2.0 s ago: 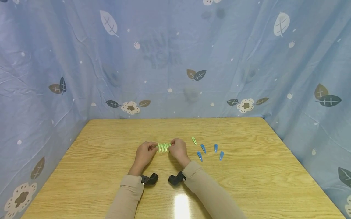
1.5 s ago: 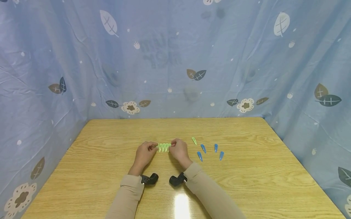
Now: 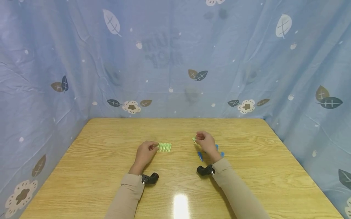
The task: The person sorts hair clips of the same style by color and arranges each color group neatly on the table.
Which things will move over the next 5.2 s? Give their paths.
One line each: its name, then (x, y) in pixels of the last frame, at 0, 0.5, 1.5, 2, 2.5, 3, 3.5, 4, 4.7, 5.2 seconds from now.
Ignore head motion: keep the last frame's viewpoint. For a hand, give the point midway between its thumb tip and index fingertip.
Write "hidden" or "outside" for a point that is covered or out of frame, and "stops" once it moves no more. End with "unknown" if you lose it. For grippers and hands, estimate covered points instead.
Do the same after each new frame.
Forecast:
green hair clip: (194, 141) (194, 139) (192, 141) (181, 146) (174, 147) stops
right hand: (197, 137) (196, 139) (193, 139) (183, 145) (175, 146) (174, 146) (174, 147) (175, 146) (182, 144) (207, 146)

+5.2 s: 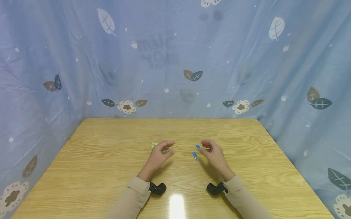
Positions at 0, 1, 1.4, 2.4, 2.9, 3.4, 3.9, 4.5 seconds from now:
blue hair clip: (195, 156) (195, 155) (195, 155) (196, 155) (195, 154) (189, 153) (170, 155) (152, 154)
left hand: (175, 147) (198, 155) (198, 155) (196, 156) (195, 154) (190, 153) (171, 155) (151, 155)
right hand: (202, 146) (221, 155) stops

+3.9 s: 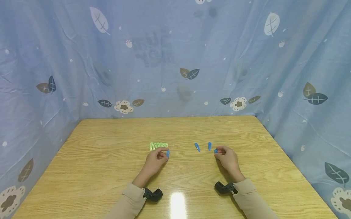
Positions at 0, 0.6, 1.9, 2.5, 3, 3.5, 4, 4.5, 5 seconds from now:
blue hair clip: (168, 154) (150, 154) (150, 157) stops
blue hair clip: (216, 151) (216, 151) (216, 151) (200, 154) (177, 156) (157, 158) (153, 157) stops
left hand: (169, 155) (149, 155) (151, 157) stops
right hand: (218, 153) (217, 152) (218, 151) (202, 153) (179, 155) (158, 157) (155, 156) stops

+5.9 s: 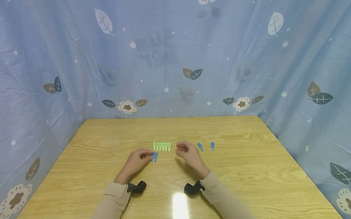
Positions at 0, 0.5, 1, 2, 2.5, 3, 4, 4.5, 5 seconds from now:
blue hair clip: (213, 146) (213, 146) (213, 146) (213, 144) (212, 143) (210, 143) (192, 151) (179, 156) (164, 157)
right hand: (177, 149) (204, 143) (215, 144) (216, 144) (215, 142) (212, 142) (193, 150) (180, 155) (164, 156)

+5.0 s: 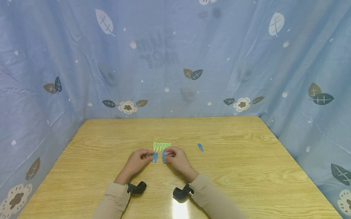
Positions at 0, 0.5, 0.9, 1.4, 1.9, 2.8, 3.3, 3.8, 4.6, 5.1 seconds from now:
right hand: (164, 156) (161, 156) (161, 157) (162, 156) (161, 156) (175, 149) (194, 143) (201, 144) stops

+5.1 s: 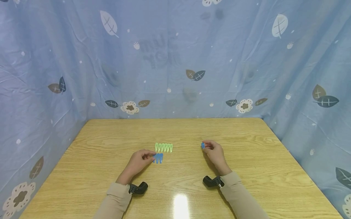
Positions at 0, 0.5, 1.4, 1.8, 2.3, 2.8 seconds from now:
blue hair clip: (203, 146) (200, 147) (177, 157) (169, 157) (166, 157) hidden
right hand: (204, 146) (202, 147) (178, 156) (170, 156) (167, 157) unknown

